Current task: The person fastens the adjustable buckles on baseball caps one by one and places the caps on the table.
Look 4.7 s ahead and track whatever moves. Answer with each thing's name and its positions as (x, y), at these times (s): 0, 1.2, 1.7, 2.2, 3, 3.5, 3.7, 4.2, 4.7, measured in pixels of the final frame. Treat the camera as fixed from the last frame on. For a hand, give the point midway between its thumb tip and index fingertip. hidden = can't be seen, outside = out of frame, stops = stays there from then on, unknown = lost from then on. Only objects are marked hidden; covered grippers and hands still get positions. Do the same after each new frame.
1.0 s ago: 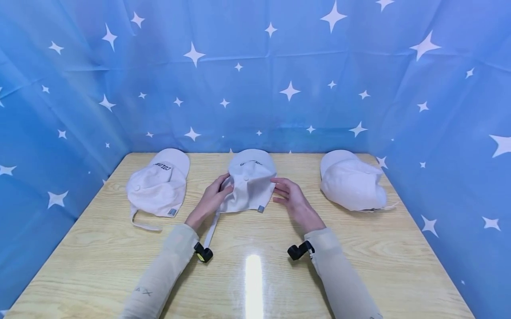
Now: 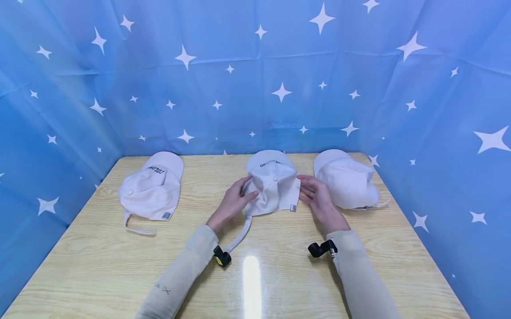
left hand: (260, 183) (253, 206) (253, 225) (257, 230) (267, 213) (271, 206) (275, 204) stops
right hand: (307, 179) (298, 209) stops

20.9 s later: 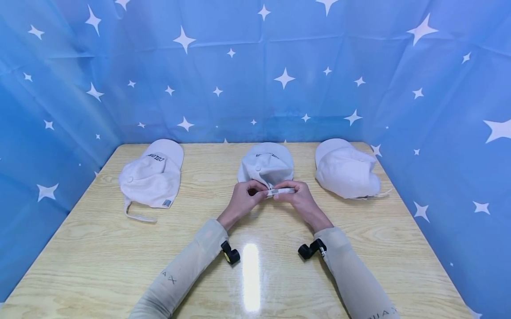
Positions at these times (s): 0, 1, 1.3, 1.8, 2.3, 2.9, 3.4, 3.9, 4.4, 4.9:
left hand: (274, 192) (262, 188) (271, 195) (277, 189) (273, 183) (274, 187) (273, 189) (274, 190) (259, 175) (247, 175)
right hand: (280, 192) (282, 188) (284, 183) (286, 181) (282, 185) (279, 188) (279, 189) (278, 189) (281, 188) (284, 186)

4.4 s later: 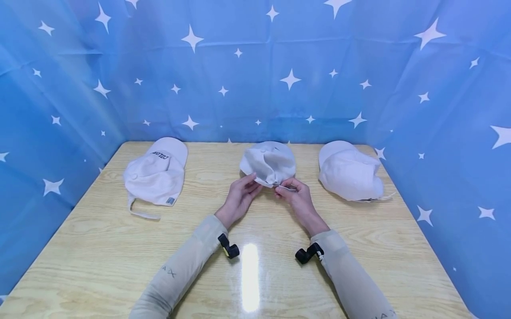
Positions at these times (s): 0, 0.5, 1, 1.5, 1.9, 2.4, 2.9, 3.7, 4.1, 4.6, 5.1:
white baseball cap with thin lettering: (268, 164) (269, 167) (272, 167) (286, 168) (290, 169) stops
left hand: (263, 175) (251, 175) (249, 176) (265, 170) (273, 172) (269, 173) (255, 174) (179, 175) (124, 169) (130, 164) (149, 170)
right hand: (285, 188) (288, 186) (306, 180) (317, 176) (321, 175) (327, 170) (323, 165) (213, 185) (197, 181) (192, 171) (197, 174)

